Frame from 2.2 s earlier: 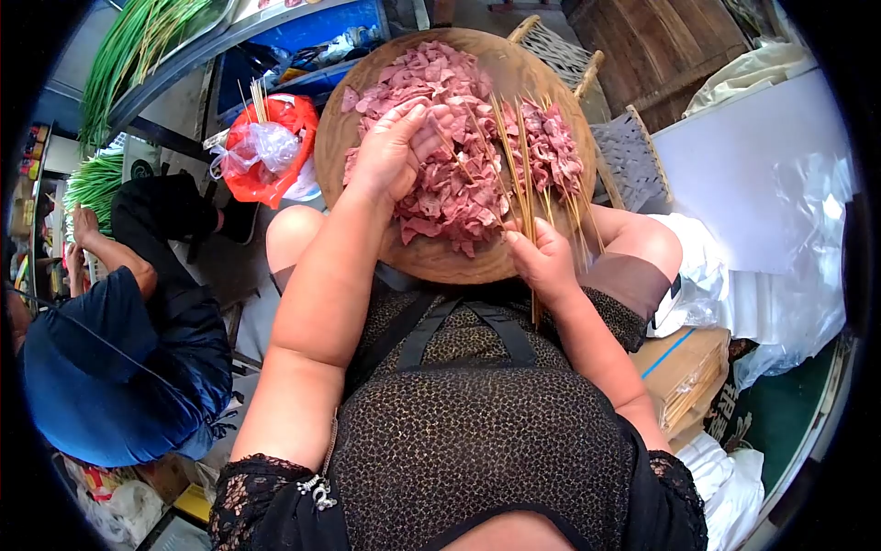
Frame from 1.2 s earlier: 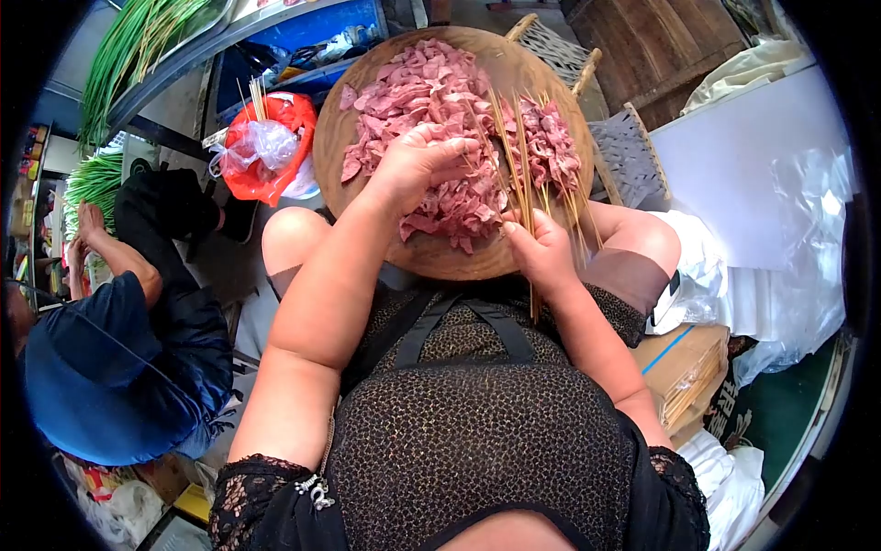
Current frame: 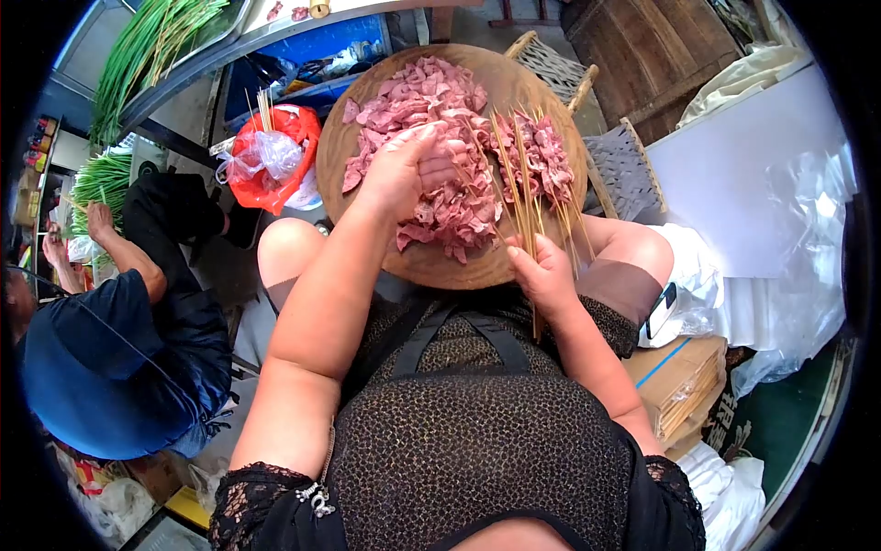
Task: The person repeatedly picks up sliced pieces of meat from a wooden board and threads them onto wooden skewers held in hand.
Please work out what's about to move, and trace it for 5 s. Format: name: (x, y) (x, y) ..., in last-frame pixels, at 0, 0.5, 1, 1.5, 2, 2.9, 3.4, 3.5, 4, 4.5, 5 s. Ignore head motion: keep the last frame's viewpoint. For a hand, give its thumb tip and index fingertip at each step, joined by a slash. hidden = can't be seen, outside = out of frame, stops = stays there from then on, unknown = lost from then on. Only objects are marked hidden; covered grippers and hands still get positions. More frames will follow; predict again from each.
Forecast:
wooden skewer with meat: (471, 196) (475, 199) (498, 187) (499, 186) (471, 191) (468, 188) (476, 187) (473, 187) (475, 188) (508, 177) (487, 177)
slice of raw meat: hidden hidden (405, 131) (405, 143) (416, 127) (433, 135) (451, 136) (444, 135) (452, 139) (502, 146) (476, 142)
left hand: (432, 130)/(446, 129) (445, 140)/(463, 144) (402, 129)/(396, 124) (405, 157)/(400, 141) (416, 122)/(427, 110) (430, 124)/(439, 127) (446, 131)/(456, 125) (433, 122)/(451, 121) (436, 124)/(453, 119) (414, 106)/(424, 99) (453, 133)/(474, 131)
right hand: (512, 250)/(507, 244) (514, 252)/(508, 246) (521, 239)/(516, 232) (521, 245)/(518, 238) (515, 243)/(511, 239) (513, 248)/(509, 243) (516, 246)/(513, 241) (515, 248)/(512, 242) (516, 243)/(511, 239) (520, 232)/(515, 226) (501, 230)/(497, 225)

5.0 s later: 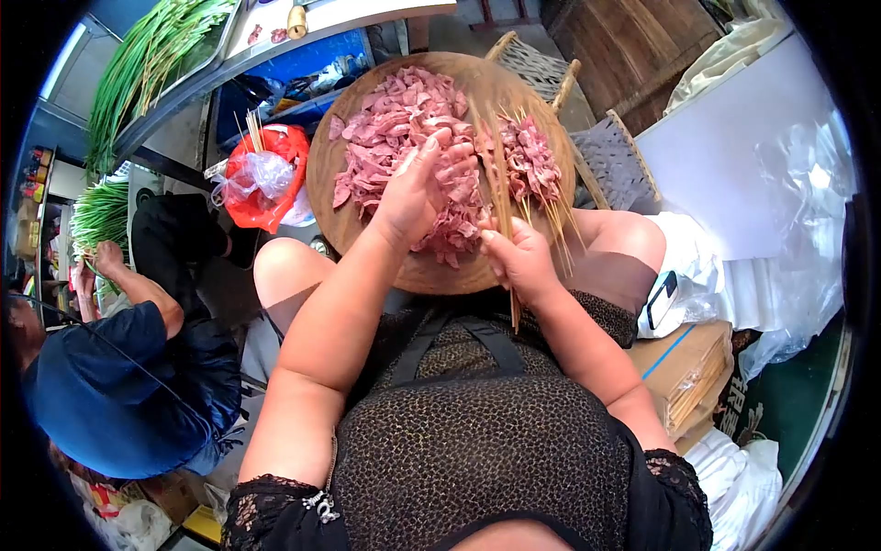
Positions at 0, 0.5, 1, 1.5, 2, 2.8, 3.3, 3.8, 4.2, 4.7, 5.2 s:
bunch of wooden skewers: (501, 204) (492, 217) (525, 217) (512, 216) (511, 217) (513, 221) (520, 218) (521, 217) (525, 218) (522, 217) (510, 216)
wooden skewer with meat: (469, 182) (461, 205) (496, 184) (460, 192) (449, 192) (451, 193) (457, 193) stops
slice of raw meat: (456, 149) (445, 169) hidden hidden hidden hidden hidden hidden hidden hidden hidden
slice of raw meat: hidden hidden (409, 163) (392, 133) (390, 125) (400, 131) (396, 130) (398, 134) (414, 143) (427, 151) (429, 152)
left hand: (432, 142)/(453, 137) (434, 152)/(446, 151) (407, 170)/(407, 155) (394, 135)/(399, 134) (388, 125)/(394, 119) (390, 130)/(396, 125) (386, 123)/(403, 120) (387, 127)/(403, 126) (402, 135)/(421, 136) (425, 144)/(439, 147) (420, 144)/(435, 129)
right hand: (487, 233)/(483, 229) (478, 248)/(476, 239) (508, 241)/(503, 234) (501, 244)/(496, 237) (500, 250)/(496, 244) (501, 254)/(495, 249) (509, 252)/(503, 246) (509, 250)/(505, 245) (513, 253)/(509, 246) (510, 250)/(506, 243) (493, 245)/(488, 238)

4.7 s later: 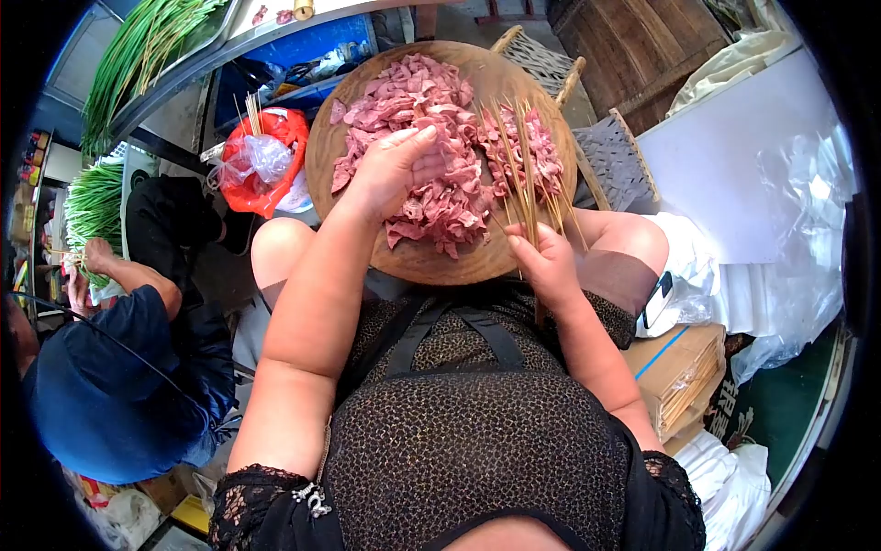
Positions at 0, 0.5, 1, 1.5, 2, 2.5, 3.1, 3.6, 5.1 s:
bunch of wooden skewers: (526, 208) (513, 207) (510, 206) (493, 204) (564, 194) (534, 232) (511, 212) stops
wooden skewer with meat: (467, 186) (462, 186) (456, 186) (461, 177) (538, 171) (535, 178) hidden hidden hidden
slice of raw meat: hidden hidden hidden hidden (454, 165) (448, 158) (428, 130) (430, 125) (433, 137)
left hand: (431, 129)/(445, 133) (426, 129)/(441, 116) (409, 122)/(426, 113) (430, 135)/(454, 142) (451, 167)/(454, 156) (447, 156)/(441, 159) (420, 136)/(417, 110) (424, 132)/(416, 106) (426, 132)/(436, 127)
right hand: (512, 241)/(508, 233) (495, 235)/(490, 228) (492, 234)/(486, 225) (475, 231)/(469, 222) (553, 217)/(550, 203) (529, 263)/(516, 261) (507, 240)/(500, 236) stops

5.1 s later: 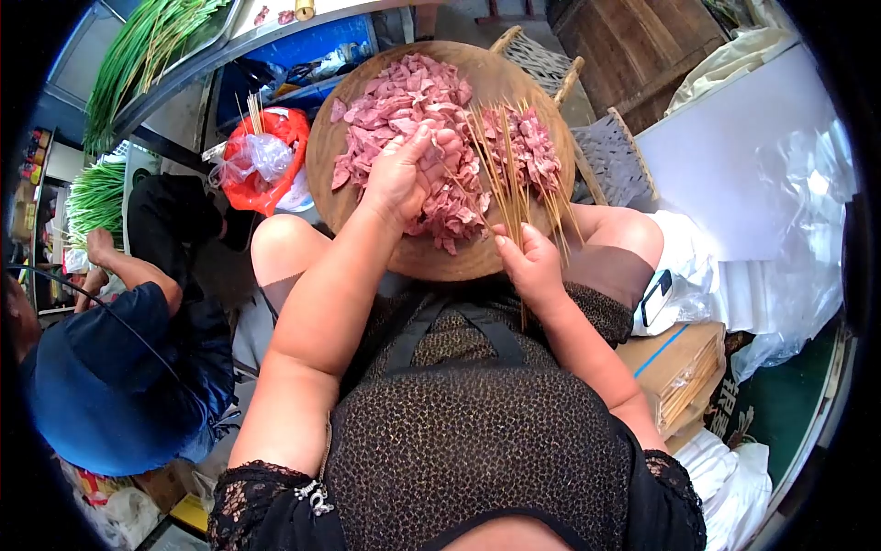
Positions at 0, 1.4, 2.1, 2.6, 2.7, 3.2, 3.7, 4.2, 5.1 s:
bunch of wooden skewers: (513, 211) (521, 207) (516, 206) (515, 201) (514, 200) (517, 192) (520, 198) (505, 204) (516, 207)
wooden skewer with meat: (465, 194) (474, 186) (470, 186) (468, 181) (468, 181) (483, 176) (485, 169) (455, 182) (463, 186)
slice of raw meat: (431, 134) (429, 130) (442, 138) (437, 134) (439, 136) (474, 166) (478, 153) hidden hidden
slice of raw meat: hidden hidden hidden hidden hidden hidden (405, 149) (409, 122) (427, 135)
left hand: (424, 129)/(434, 124) (418, 124)/(440, 123) (430, 132)/(445, 128) (422, 130)/(442, 126) (426, 132)/(445, 128) (469, 172)/(483, 167) (399, 152)/(396, 147) (400, 121)/(415, 115) (418, 131)/(431, 130)
right hand: (501, 240)/(497, 233) (518, 238)/(514, 229) (502, 237)/(500, 229) (503, 231)/(501, 223) (501, 229)/(498, 223) (501, 209)/(496, 202) (505, 223)/(500, 215) (491, 231)/(488, 223) (504, 238)/(499, 229)

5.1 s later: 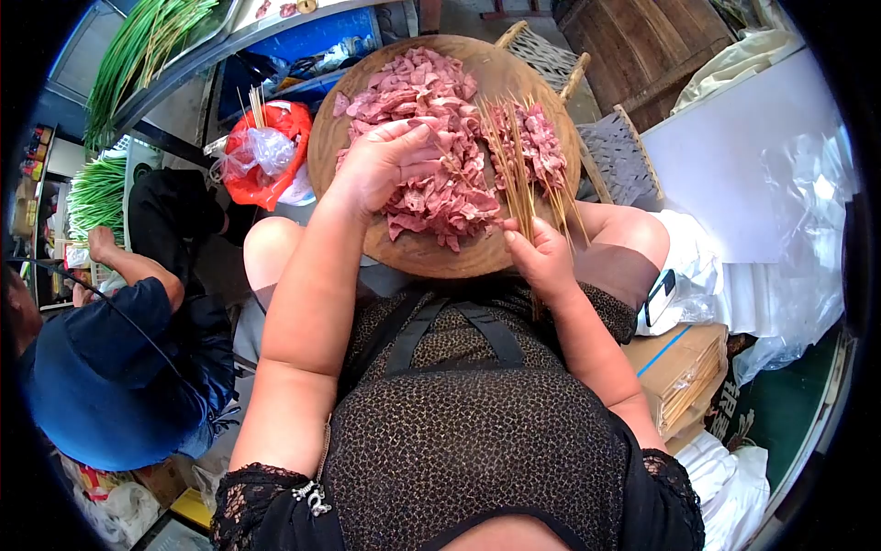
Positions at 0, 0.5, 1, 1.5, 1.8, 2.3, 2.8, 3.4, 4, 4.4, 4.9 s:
bunch of wooden skewers: (522, 204) (539, 194) (534, 197) (523, 204) (522, 198) (519, 196) (482, 203) (492, 187) (538, 199) (532, 202) (522, 209)
wooden skewer with meat: (468, 182) (500, 160) (484, 165) (475, 178) (472, 174) (477, 177) (440, 188) (457, 171) (505, 172) (497, 175) (462, 180)
slice of raw meat: hidden (442, 124) (440, 117) (437, 117) (433, 119) (454, 136) (417, 136) (435, 121) hidden hidden hidden
slice of raw meat: hidden hidden hidden hidden hidden hidden hidden hidden (416, 141) (402, 109) (403, 106)
left hand: (422, 125)/(436, 125) (439, 125)/(442, 125) (438, 123)/(444, 115) (430, 116)/(440, 116) (427, 116)/(435, 119) (448, 128)/(459, 130) (399, 117)/(419, 106) (416, 107)/(443, 106) (419, 141)/(410, 131) (394, 111)/(402, 102) (391, 106)/(398, 93)
right hand: (508, 236)/(504, 227) (522, 217)/(519, 208) (518, 221)/(514, 213) (509, 229)/(506, 221) (507, 228)/(504, 219) (503, 221)/(500, 213) (473, 231)/(464, 230) (483, 215)/(474, 212) (525, 223)/(517, 218) (519, 229)/(512, 224) (513, 240)/(505, 233)

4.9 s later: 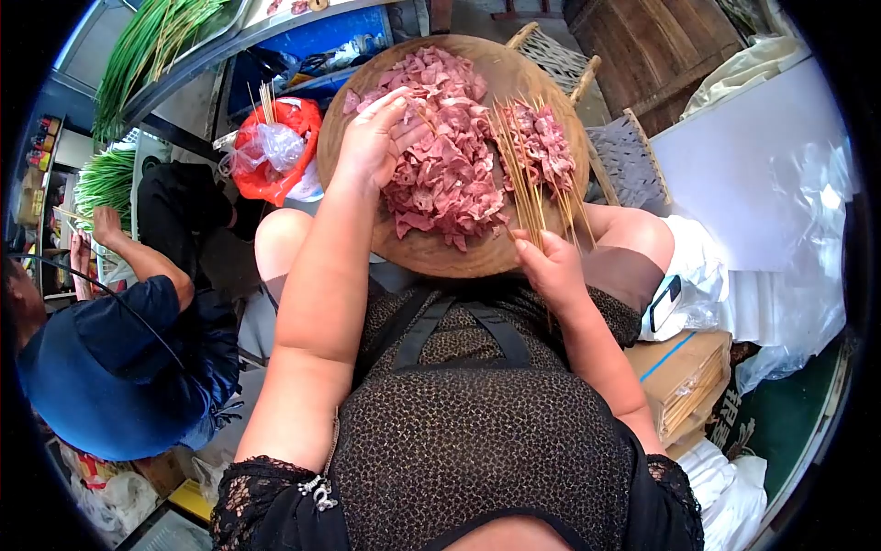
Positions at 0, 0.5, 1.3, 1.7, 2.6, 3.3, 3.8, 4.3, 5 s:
bunch of wooden skewers: (530, 211) (534, 211) (536, 209) (575, 188) (564, 219) (543, 211) (535, 215) (540, 213) (545, 213)
wooden skewer with meat: (471, 180) (476, 186) (482, 188) (541, 161) (542, 177) hidden hidden hidden hidden
slice of raw meat: (413, 105) (424, 110) (453, 136) hidden hidden hidden hidden hidden hidden
slice of raw meat: hidden hidden hidden hidden (452, 130) (428, 115) (426, 113) (435, 124) (439, 124)
left hand: (401, 105)/(408, 92) (411, 106)/(418, 97) (444, 125)/(451, 122) (410, 105)/(417, 97) (445, 134)/(446, 128) (417, 116)/(429, 112) (415, 112)/(429, 106) (426, 118)/(439, 117) (431, 117)/(444, 114)
right hand: (520, 242)/(512, 234) (526, 247)/(520, 238) (526, 241)/(518, 233) (562, 211)/(557, 201) (563, 249)/(550, 250) (528, 243)/(523, 233) (523, 248)/(518, 238) (527, 246)/(521, 237) (531, 246)/(525, 235)

